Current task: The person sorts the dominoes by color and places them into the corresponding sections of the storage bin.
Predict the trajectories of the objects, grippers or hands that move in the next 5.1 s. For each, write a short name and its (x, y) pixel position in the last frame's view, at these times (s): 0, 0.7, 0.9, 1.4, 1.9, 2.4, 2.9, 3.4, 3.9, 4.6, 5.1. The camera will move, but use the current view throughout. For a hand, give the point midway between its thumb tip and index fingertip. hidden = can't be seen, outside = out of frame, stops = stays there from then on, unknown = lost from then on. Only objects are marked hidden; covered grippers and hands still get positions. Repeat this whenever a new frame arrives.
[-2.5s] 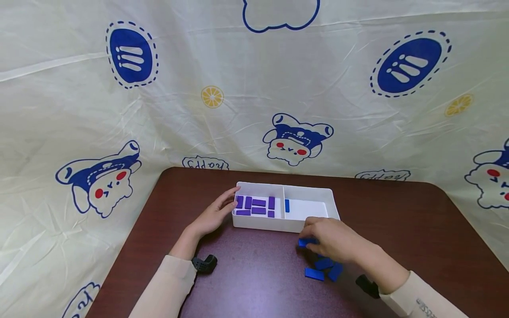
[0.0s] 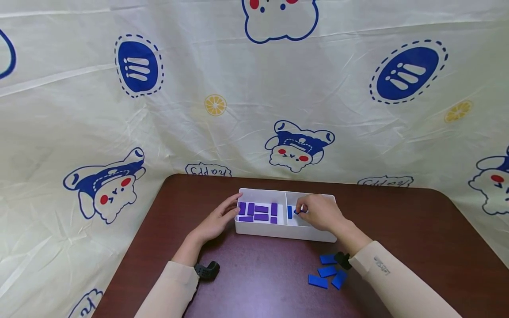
right hand: (306, 214) (307, 213) (306, 213) (303, 210) (303, 210) (305, 209) (309, 209) (315, 215) (322, 231) (333, 253) (337, 256)

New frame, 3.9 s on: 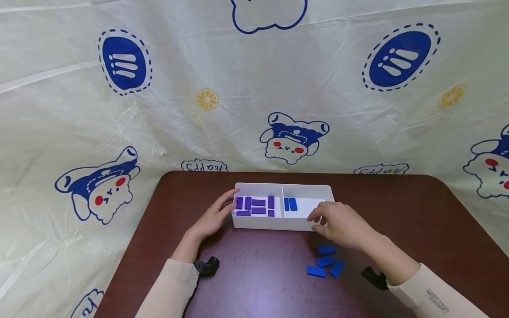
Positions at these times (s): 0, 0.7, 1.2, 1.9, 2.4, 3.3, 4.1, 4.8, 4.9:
blue domino: (327, 249) (327, 249) (326, 248) (325, 248) (325, 248) (319, 233) (315, 217) (309, 203) (308, 202)
right hand: (318, 223) (330, 243) (334, 246) (333, 248) (331, 247) (324, 232) (323, 223) (312, 207) (311, 206)

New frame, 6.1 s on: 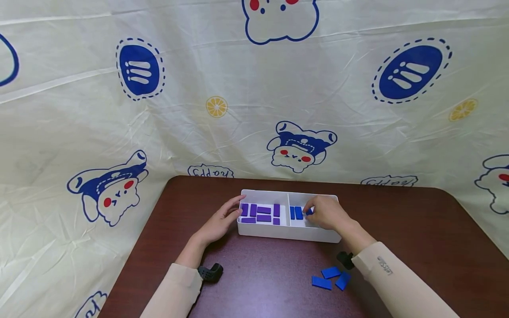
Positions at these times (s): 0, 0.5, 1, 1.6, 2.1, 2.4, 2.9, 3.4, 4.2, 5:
right hand: (312, 215) (312, 215) (314, 215) (315, 213) (316, 212) (316, 211) (317, 211) (321, 218) (330, 234) (329, 260)

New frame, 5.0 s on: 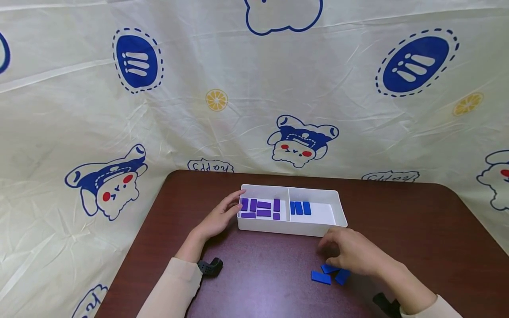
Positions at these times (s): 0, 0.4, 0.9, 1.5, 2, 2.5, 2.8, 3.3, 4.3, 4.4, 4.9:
blue domino: (330, 268) (329, 268) (328, 266) (327, 264) (325, 256) (322, 241) (323, 236) (326, 223) (319, 208) stops
right hand: (329, 256) (328, 262) (328, 262) (328, 262) (325, 255) (323, 241) (325, 236) (326, 227) (322, 211) stops

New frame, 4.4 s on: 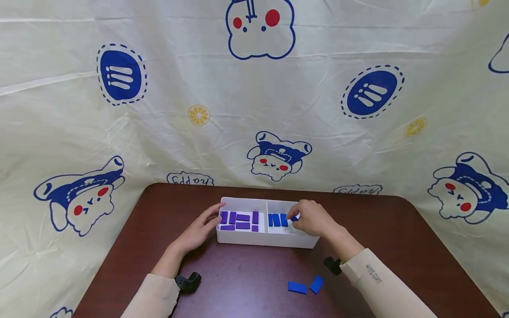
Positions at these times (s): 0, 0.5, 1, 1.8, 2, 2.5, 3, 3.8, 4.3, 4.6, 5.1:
right hand: (298, 221) (296, 221) (297, 221) (298, 220) (297, 220) (297, 218) (297, 218) (297, 216) (299, 217) (303, 223) (315, 240)

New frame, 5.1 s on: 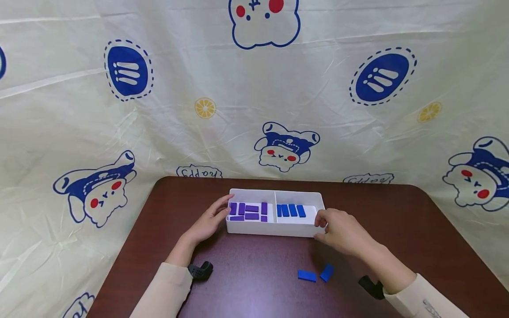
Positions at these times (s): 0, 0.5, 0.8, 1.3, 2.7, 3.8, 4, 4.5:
blue domino: (327, 273) (327, 273) (327, 272) (326, 271) (327, 257) (321, 210) (320, 208) (318, 205)
right hand: (324, 230) (325, 254) (325, 265) (327, 272) (329, 256) (322, 213) (322, 211) (321, 208)

